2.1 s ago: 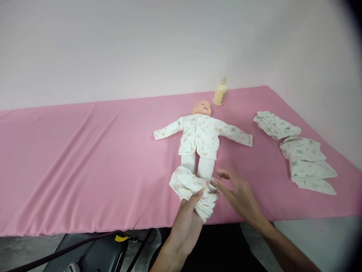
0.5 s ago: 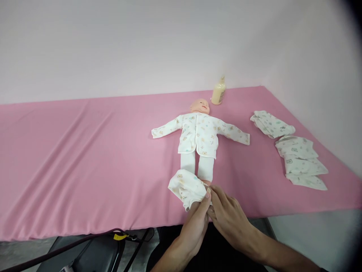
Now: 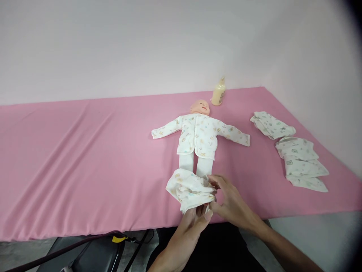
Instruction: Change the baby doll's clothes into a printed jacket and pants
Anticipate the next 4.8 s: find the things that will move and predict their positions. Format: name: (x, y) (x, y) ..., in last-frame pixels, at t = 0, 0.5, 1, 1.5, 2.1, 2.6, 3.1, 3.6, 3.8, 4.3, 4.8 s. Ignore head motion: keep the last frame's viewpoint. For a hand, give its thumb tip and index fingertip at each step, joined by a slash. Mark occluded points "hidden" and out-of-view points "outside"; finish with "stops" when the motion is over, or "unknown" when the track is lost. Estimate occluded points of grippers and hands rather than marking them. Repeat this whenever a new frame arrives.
white printed baby pants: (190, 190) (192, 191) (195, 191) (198, 185) (200, 183) (197, 186) stops
left hand: (211, 212)/(211, 189) (196, 212)/(192, 207) (192, 209)/(196, 194) (195, 189)/(197, 185) (201, 183)/(202, 181) (185, 191)/(184, 189) (184, 187)/(185, 179) (181, 181)/(180, 181) (179, 173)/(177, 177) (181, 172)/(180, 171) (179, 171)/(178, 174)
right hand: (212, 199)/(206, 178) (213, 200)/(211, 175) (206, 203)/(212, 171) (208, 191)/(212, 164) (211, 189)/(207, 168) (215, 189)/(213, 166) (220, 187)/(212, 184) (217, 178)/(215, 178) (218, 167)/(217, 170) (208, 173)/(209, 173) (209, 170)/(214, 172)

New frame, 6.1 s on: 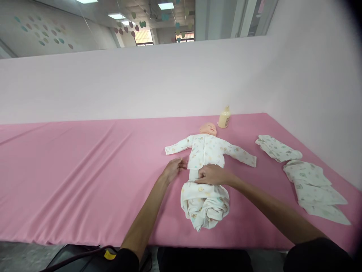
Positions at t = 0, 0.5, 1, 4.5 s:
white printed baby pants: (205, 204) (205, 203) (204, 200) (212, 184)
right hand: (196, 182)/(208, 180) (194, 183)/(201, 181) (190, 177)/(194, 176) (197, 154)/(197, 153)

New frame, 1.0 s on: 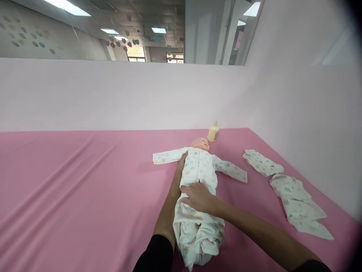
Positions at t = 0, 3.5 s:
white printed baby pants: (198, 227) (205, 206)
right hand: (182, 199)/(185, 198) (189, 171)/(189, 170)

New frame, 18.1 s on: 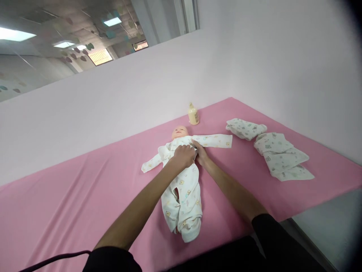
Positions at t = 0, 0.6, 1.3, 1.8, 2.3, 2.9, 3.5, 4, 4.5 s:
white printed baby pants: (183, 190) (183, 186) (185, 182) (183, 181) (184, 181) stops
left hand: (193, 161)/(191, 158) (189, 151)/(191, 152) (190, 148)/(191, 146) (183, 227)/(178, 218) (186, 224)/(171, 208) (178, 234)/(169, 207) (171, 238)/(169, 211) (167, 238)/(172, 220) (165, 231)/(168, 221)

